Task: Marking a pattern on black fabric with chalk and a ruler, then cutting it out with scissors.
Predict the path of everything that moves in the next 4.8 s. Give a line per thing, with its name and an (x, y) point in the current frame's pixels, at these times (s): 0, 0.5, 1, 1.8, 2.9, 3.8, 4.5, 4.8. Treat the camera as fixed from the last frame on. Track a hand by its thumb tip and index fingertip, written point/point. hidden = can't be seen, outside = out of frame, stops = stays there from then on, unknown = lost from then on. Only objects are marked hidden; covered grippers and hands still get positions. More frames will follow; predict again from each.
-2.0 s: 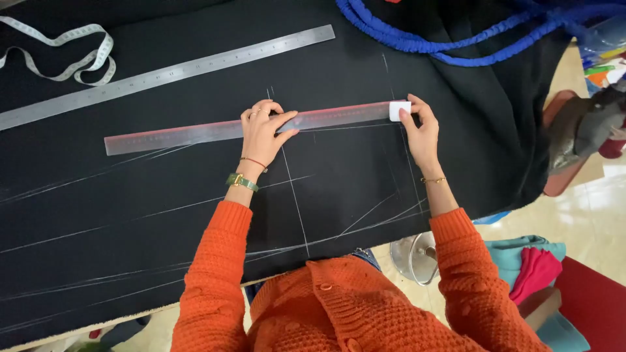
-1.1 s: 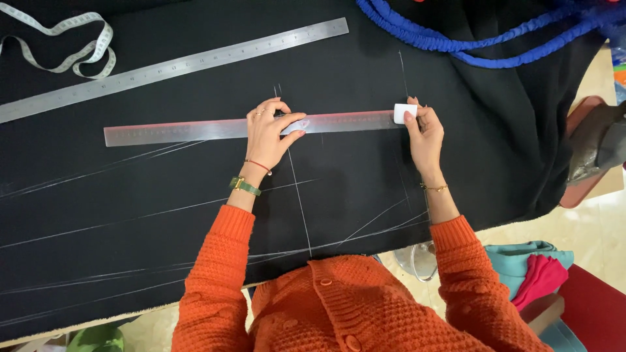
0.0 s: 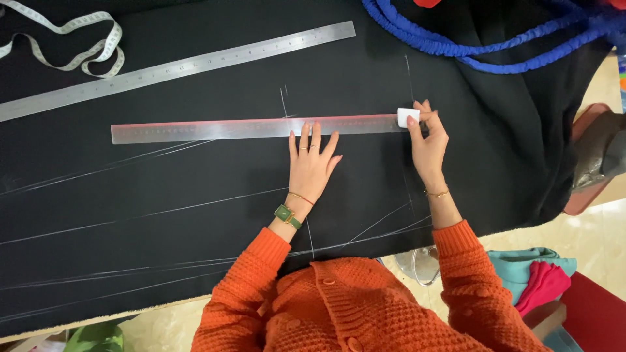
clear plastic ruler with red edge: (264, 128) (271, 127) (269, 128) (303, 148) (366, 214) (365, 213) (365, 214) (362, 172)
white square tailor's chalk: (408, 117) (325, 113) (454, 111) (369, 225) (404, 163) (404, 119) (363, 272) (328, 272)
left hand: (341, 154)/(336, 130) (357, 154)/(347, 129) (354, 153)/(346, 127) (360, 207)/(354, 181) (375, 193)/(375, 153) (371, 193)/(377, 150) (374, 193)/(380, 147) (363, 179)/(354, 148)
right hand: (408, 117)/(412, 122) (322, 113)/(322, 113) (452, 108)/(460, 112) (369, 228)/(374, 226) (406, 165)/(411, 160) (404, 119)/(412, 109) (362, 274)/(364, 273) (331, 274)/(325, 284)

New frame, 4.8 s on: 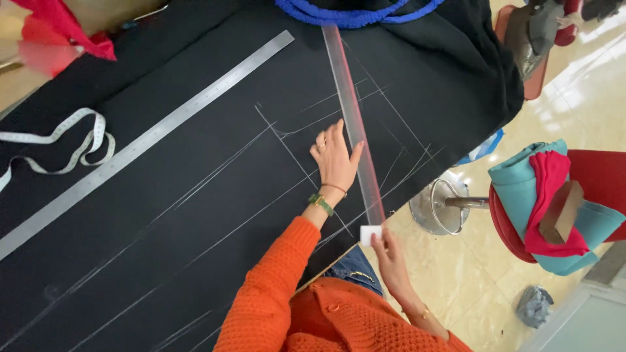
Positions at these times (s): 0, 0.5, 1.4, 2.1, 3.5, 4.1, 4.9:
clear plastic ruler with red edge: (356, 137) (301, 135) (302, 135) (203, 175) (191, 198) (93, 297) (87, 327)
white square tailor's chalk: (371, 235) (333, 140) (332, 172) (308, 229) (288, 191) (214, 276) (181, 308)
left hand: (360, 142)/(340, 122) (303, 131)/(289, 108) (304, 132)/(288, 109) (218, 202)/(179, 190) outside outside outside
right hand: (374, 234)/(374, 247) (335, 139)/(334, 139) (337, 172)/(326, 158) (311, 229)/(312, 233) (289, 189)/(289, 188) (213, 277)/(216, 274) (179, 312)/(184, 303)

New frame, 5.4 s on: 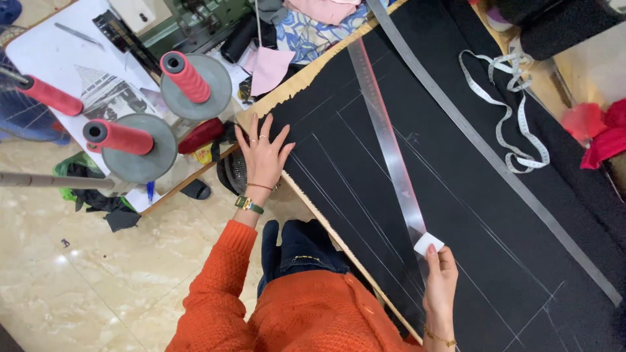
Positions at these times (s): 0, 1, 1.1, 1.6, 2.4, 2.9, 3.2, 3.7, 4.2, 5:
clear plastic ruler with red edge: (393, 161) (408, 198) (422, 207) (480, 268) outside outside outside (534, 316) (497, 256) (383, 220)
white square tailor's chalk: (428, 245) (429, 282) (437, 292) outside outside outside outside outside outside (448, 301)
left hand: (293, 142)/(289, 128) (394, 242)/(406, 215) (405, 260)/(418, 235) (433, 329)/(462, 313) outside outside outside (431, 295)/(444, 267) (361, 234)/(349, 208) (375, 227)/(376, 208)
right hand: (431, 247)/(428, 243) (430, 283)/(425, 286) (439, 293)/(433, 295) outside outside outside outside outside outside (448, 301)/(445, 303)

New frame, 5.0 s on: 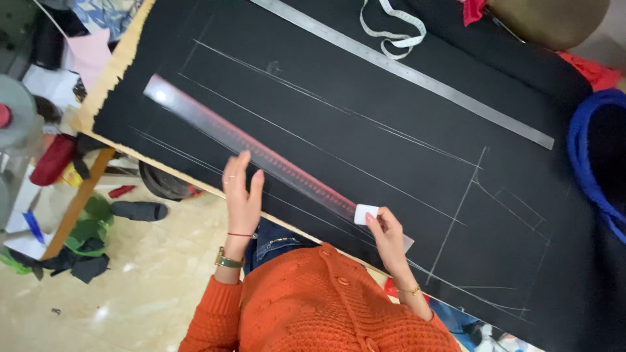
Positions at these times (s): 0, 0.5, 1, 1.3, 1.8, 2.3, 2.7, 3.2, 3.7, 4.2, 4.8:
clear plastic ruler with red edge: (276, 164) (256, 138) (257, 117) (265, 126) (301, 115) (317, 111) (315, 106) (312, 104) (315, 107) (300, 106) (248, 82)
white square tailor's chalk: (366, 214) (340, 194) (338, 180) (363, 178) (434, 136) (454, 124) (405, 127) (400, 130) (366, 110) (342, 85) (348, 101)
left hand: (259, 174)/(249, 155) (265, 159)/(269, 151) (236, 118)/(227, 110) (200, 91)/(205, 83) (231, 88)/(231, 88) (252, 92)/(252, 86) (258, 83)/(257, 77) (259, 82)/(259, 76) (260, 84)/(260, 78) (243, 83)/(239, 73) (188, 47)/(179, 45)
right hand: (365, 215)/(364, 217) (338, 194)/(338, 198) (338, 179)/(336, 183) (364, 176)/(362, 181) (436, 134)/(433, 137) (450, 120)/(455, 125) (407, 127)/(407, 129) (403, 131)/(408, 136) (364, 108)/(367, 117) (342, 88)/(346, 84) (349, 100)/(350, 105)

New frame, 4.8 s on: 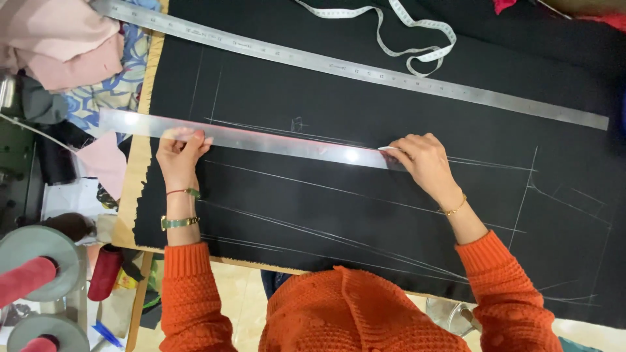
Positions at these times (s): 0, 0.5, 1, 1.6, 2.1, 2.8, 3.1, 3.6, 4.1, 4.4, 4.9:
clear plastic ruler with red edge: (269, 144) (267, 140) (272, 143) (319, 186) (391, 266) (450, 269) (499, 268) (512, 282) (569, 300) (595, 311) (597, 302)
white square tailor's chalk: (387, 149) (355, 143) (233, 139) (425, 249) (411, 291) (481, 304) (536, 307) (534, 326) outside outside (584, 349)
left hand: (200, 130)/(189, 128) (203, 127)/(197, 131) (206, 126)/(199, 131) (248, 181)/(243, 176) (304, 225)/(306, 221) (447, 277)/(447, 272) (495, 276)/(497, 278) (519, 304)/(519, 288) (467, 309)/(495, 291) (433, 309)/(457, 290) (457, 313)/(466, 297)
right hand: (388, 149)/(390, 152) (353, 145)/(355, 148) (235, 141)/(240, 141) (425, 251)/(429, 250) (413, 293)/(411, 295) (485, 308)/(479, 302) (540, 309)/(534, 310) (537, 327)/(542, 340) outside (577, 350)/outside (591, 345)/(580, 348)

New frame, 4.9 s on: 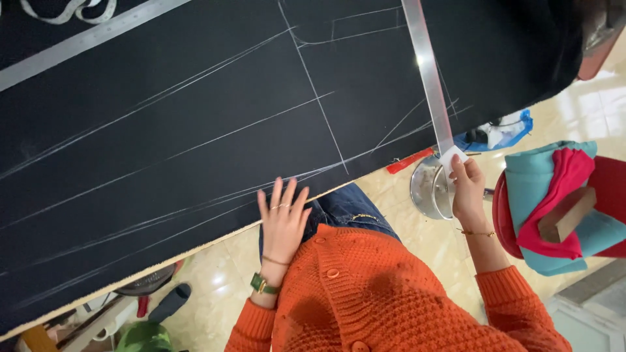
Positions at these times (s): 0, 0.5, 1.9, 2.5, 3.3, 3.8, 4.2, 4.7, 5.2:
clear plastic ruler with red edge: (437, 108) (474, 136) (464, 103) (459, 100) (424, 89) (418, 130) (451, 121) (395, 102) (252, 151)
white square tailor's chalk: (453, 159) (475, 183) (502, 149) (499, 153) (480, 146) (465, 156) (483, 155) (435, 129) (281, 150)
left hand: (311, 209)/(308, 190) (376, 170)/(378, 156) (401, 139)/(398, 144) (398, 125)/(396, 128) (387, 173)/(370, 150) (398, 177)/(396, 164) (393, 175)/(384, 150) (343, 175)/(331, 162) (237, 213)/(213, 206)
right hand: (453, 151)/(451, 161) (478, 178)/(473, 186) (499, 146)/(498, 152) (499, 150)/(498, 156) (483, 143)/(481, 148) (466, 156)/(467, 159) (486, 153)/(494, 164) (438, 128)/(439, 132) (282, 148)/(289, 150)

